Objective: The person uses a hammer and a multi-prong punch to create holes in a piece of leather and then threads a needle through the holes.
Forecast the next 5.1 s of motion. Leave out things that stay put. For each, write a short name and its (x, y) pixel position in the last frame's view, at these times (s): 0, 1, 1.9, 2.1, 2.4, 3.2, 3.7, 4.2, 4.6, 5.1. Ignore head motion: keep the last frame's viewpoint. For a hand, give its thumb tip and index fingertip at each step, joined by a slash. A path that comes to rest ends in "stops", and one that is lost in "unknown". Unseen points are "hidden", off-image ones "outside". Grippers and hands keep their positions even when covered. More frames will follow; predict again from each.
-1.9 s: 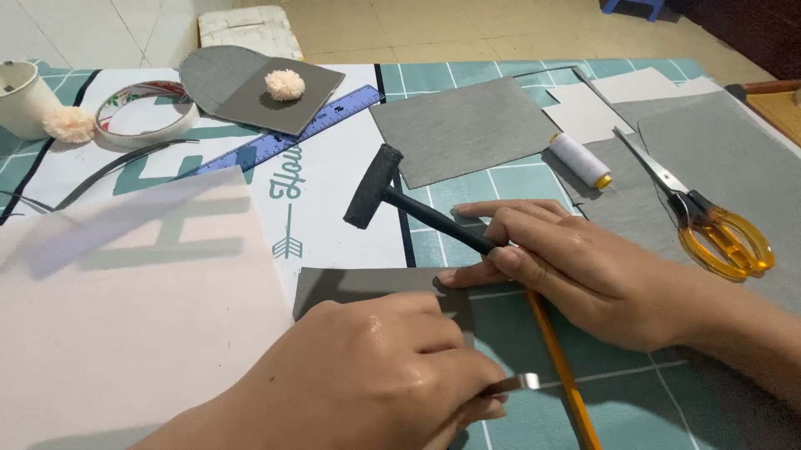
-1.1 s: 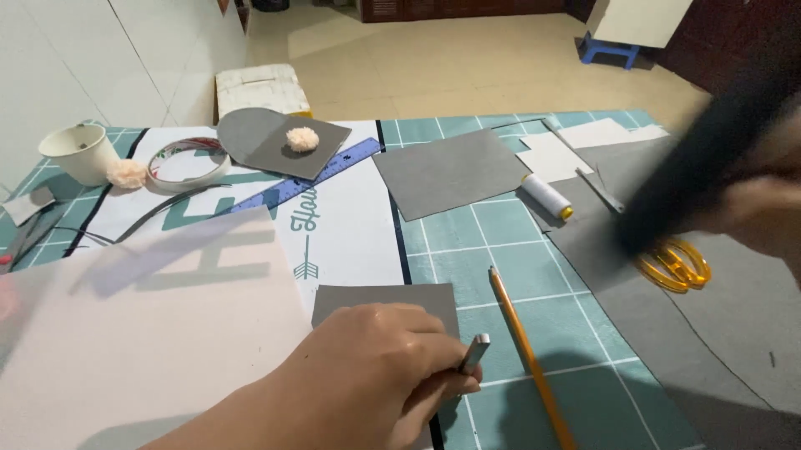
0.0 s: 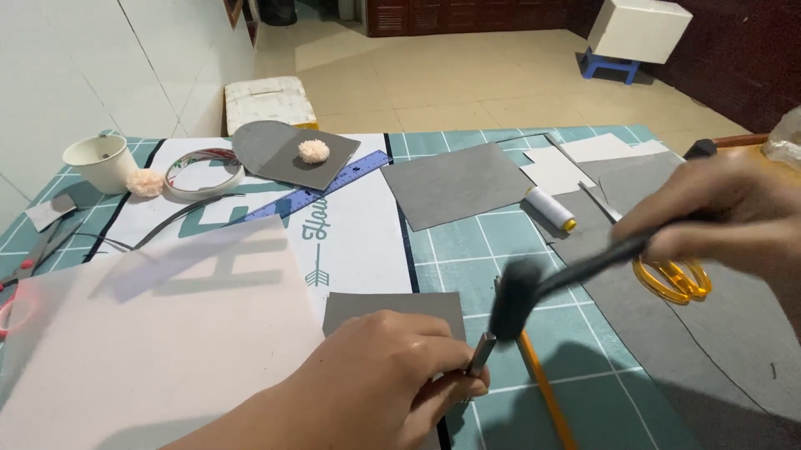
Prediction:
small black hammer: (582, 269) (435, 307) (423, 312) (424, 314) stops
metal multi-prong punch: (478, 359) (359, 336) (407, 358) (409, 359) (411, 361) (412, 364) (412, 363) (411, 367) stops
dark gray leather rectangle: (396, 311) (453, 351) stops
left hand: (478, 398)/(482, 389) (432, 381)/(460, 390) (432, 370)/(435, 384) (431, 373)/(439, 381) (433, 373)/(441, 381) (434, 379)/(447, 379) (434, 380)/(446, 385) (432, 384)/(447, 384) (433, 387)/(449, 381) (438, 391)/(451, 380)
right hand: (638, 248)/(601, 249) (486, 318)/(456, 333) (485, 323)/(461, 320) (486, 325)/(461, 320) (487, 325)/(469, 328) (489, 328)/(449, 302) (488, 327)/(452, 307) (490, 326)/(455, 315) (492, 329)/(451, 304) (494, 330)/(463, 323)

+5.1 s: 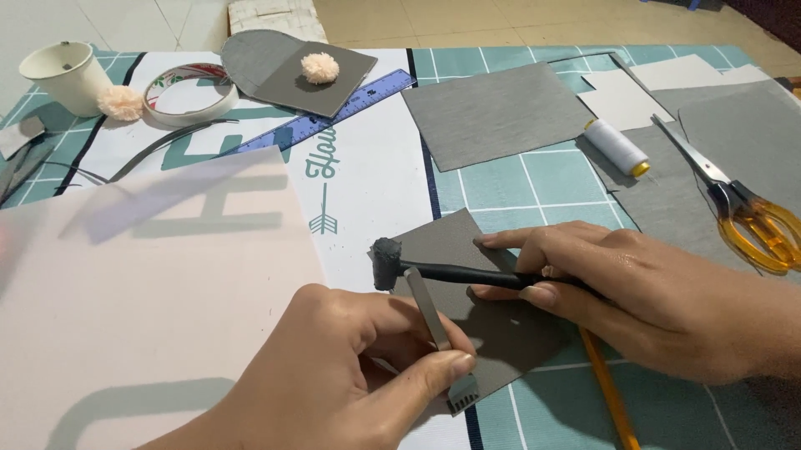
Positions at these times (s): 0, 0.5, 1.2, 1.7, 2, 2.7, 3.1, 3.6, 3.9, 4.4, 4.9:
small black hammer: (451, 274) (451, 270) (447, 257) (447, 260) (447, 256) (452, 252) (452, 251) (450, 251) (512, 140) (680, 141) (676, 124)
metal multi-prong punch: (438, 337) (464, 360) (452, 334) (448, 330) (457, 342) (426, 343) (416, 349) (449, 322) (452, 336) stops
dark gray leather rectangle: (479, 312) (476, 311) (464, 289) (467, 292) (464, 292) (464, 297) (463, 296) (467, 298) (463, 291) stops
left hand: (466, 366)/(481, 352) (482, 401)/(487, 376) (458, 389)/(466, 362) (464, 382)/(462, 368) (469, 388)/(466, 370) (461, 392)/(439, 404) (452, 393)/(453, 394) (465, 373)/(477, 361) (475, 383)/(421, 408) (475, 392)/(463, 403) (466, 394)/(461, 395)
right hand: (537, 292)/(495, 280) (535, 289)/(504, 286) (526, 281)/(495, 271) (527, 282)/(486, 256) (527, 279)/(483, 239) (534, 274)/(508, 280) (534, 275)/(500, 280) (529, 272)/(495, 278) (668, 181)/(628, 176) outside/(791, 120) (791, 152)/(710, 128)

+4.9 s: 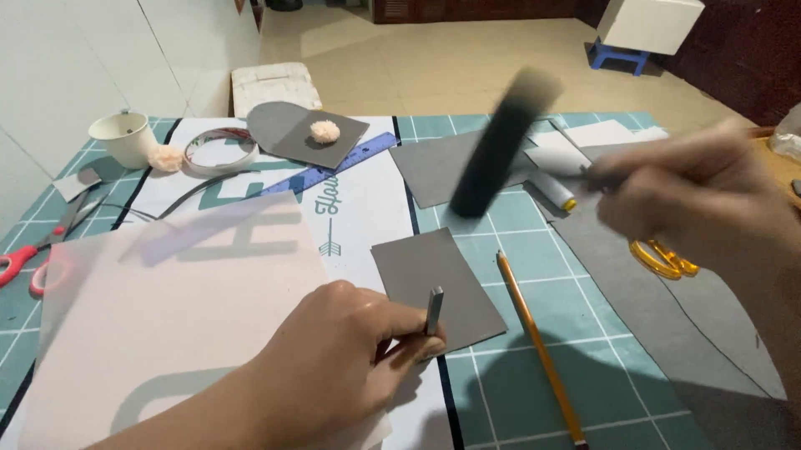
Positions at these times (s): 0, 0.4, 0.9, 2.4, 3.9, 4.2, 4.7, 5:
small black hammer: (557, 171) (584, 148) (556, 193) (430, 247) (430, 247) (445, 218) (531, 223) (531, 165)
metal multi-prong punch: (433, 318) (433, 316) (435, 320) (412, 309) (452, 310) (455, 310) (443, 305) (446, 307)
left hand: (440, 353)/(437, 359) (436, 344)/(425, 362) (440, 349)/(437, 357) (435, 332)/(450, 324) (460, 345)/(458, 346) (458, 344)/(454, 348) (449, 349)/(460, 332) (453, 343)/(456, 350)
right hand: (615, 187)/(576, 174) (623, 177)/(639, 214) (613, 206)/(581, 191) (485, 265)/(482, 281) (485, 269)/(476, 282) (507, 234)/(491, 235) (590, 222)/(564, 196) (603, 176)/(591, 189)

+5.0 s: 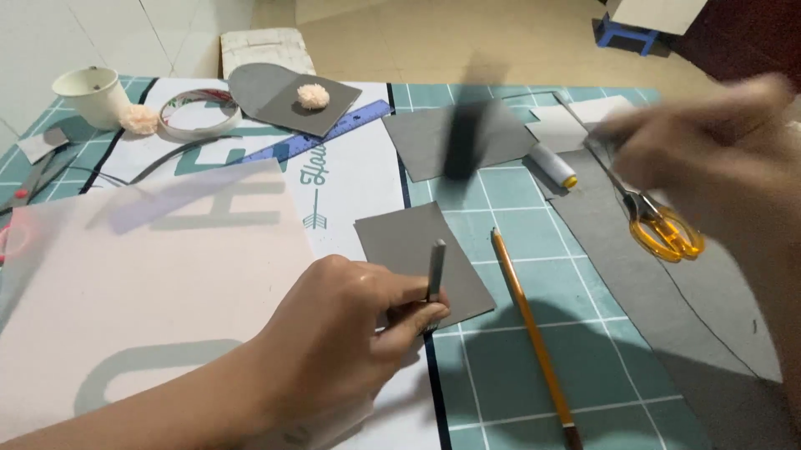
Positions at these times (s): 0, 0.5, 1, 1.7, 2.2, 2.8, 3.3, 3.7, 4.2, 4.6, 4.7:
small black hammer: (532, 131) (579, 99) (536, 210) (526, 198) (530, 189) (587, 105) (524, 204) (438, 193) (418, 234) stops
metal multi-prong punch: (436, 279) (439, 279) (435, 281) (440, 285) (440, 282) (441, 285) (440, 288) (426, 280) (394, 259) (408, 269) (407, 269)
left hand: (441, 316)/(444, 323) (445, 318)/(442, 328) (444, 307)/(449, 324) (448, 320)/(448, 332) (451, 321)/(451, 333) (452, 321)/(436, 341) (451, 327)/(443, 346) (443, 320)/(445, 311) (429, 296)/(444, 273) (428, 293)/(441, 290) (426, 296)/(440, 295)
right hand: (609, 143)/(595, 158) (649, 128)/(609, 121) (601, 209)/(567, 193) (598, 194)/(565, 182) (611, 183)/(572, 172) (669, 122)/(628, 108) (606, 206)/(567, 185) (493, 221)/(474, 219) (476, 242)/(476, 259) (476, 245)/(454, 245) (475, 246)/(465, 259)

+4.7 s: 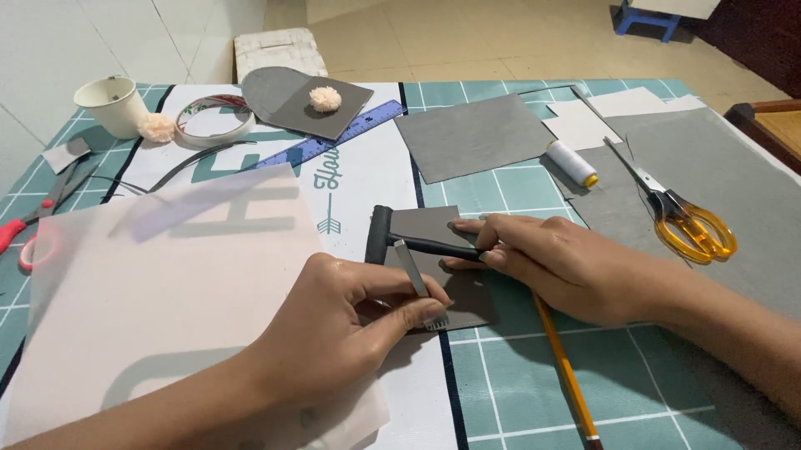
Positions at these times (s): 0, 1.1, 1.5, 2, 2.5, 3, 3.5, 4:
small black hammer: (428, 246) (424, 240) (424, 240) (424, 238) (548, 207) (543, 202) (553, 163) (595, 98)
metal multi-prong punch: (418, 281) (442, 287) (441, 285) (449, 286) (449, 286) (446, 293) (449, 288) (453, 293)
left hand: (438, 309)/(453, 307) (453, 317)/(464, 319) (451, 321)/(467, 309) (460, 323)/(446, 337) (449, 325)/(458, 319) (454, 323)/(442, 338) (457, 323)/(442, 342) (462, 325)/(453, 339)
right hand: (488, 254)/(478, 266) (491, 254)/(486, 269) (490, 253)/(472, 262) (491, 255)/(483, 266) (629, 195)/(595, 177) (637, 166)/(606, 146) (638, 164)/(604, 149) (678, 126)/(642, 100)

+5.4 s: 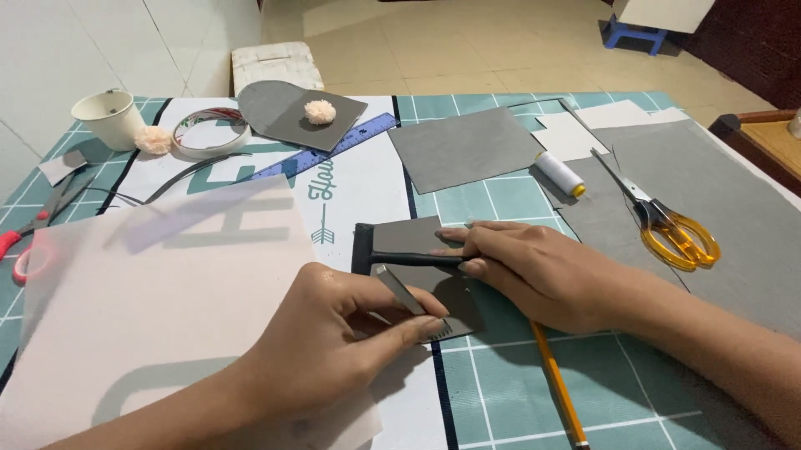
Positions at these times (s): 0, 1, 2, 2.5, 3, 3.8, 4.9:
small black hammer: (413, 260) (413, 266) (410, 264) (410, 261) (411, 260) (546, 219) (634, 88)
metal multi-prong punch: (407, 297) (417, 304) (455, 287) (458, 295) (453, 296) (450, 302) (459, 298)
left hand: (437, 329)/(451, 314) (445, 332)/(454, 322) (461, 327)/(473, 311) (464, 334)/(471, 333) (466, 333)/(463, 337) (462, 336)/(474, 340) (465, 340)/(477, 335)
right hand: (468, 266)/(474, 279) (469, 269)/(428, 250) (470, 269)/(435, 233) (467, 267)/(474, 285) (467, 268)/(469, 281) (631, 217)/(588, 204) (709, 136)/(643, 142)

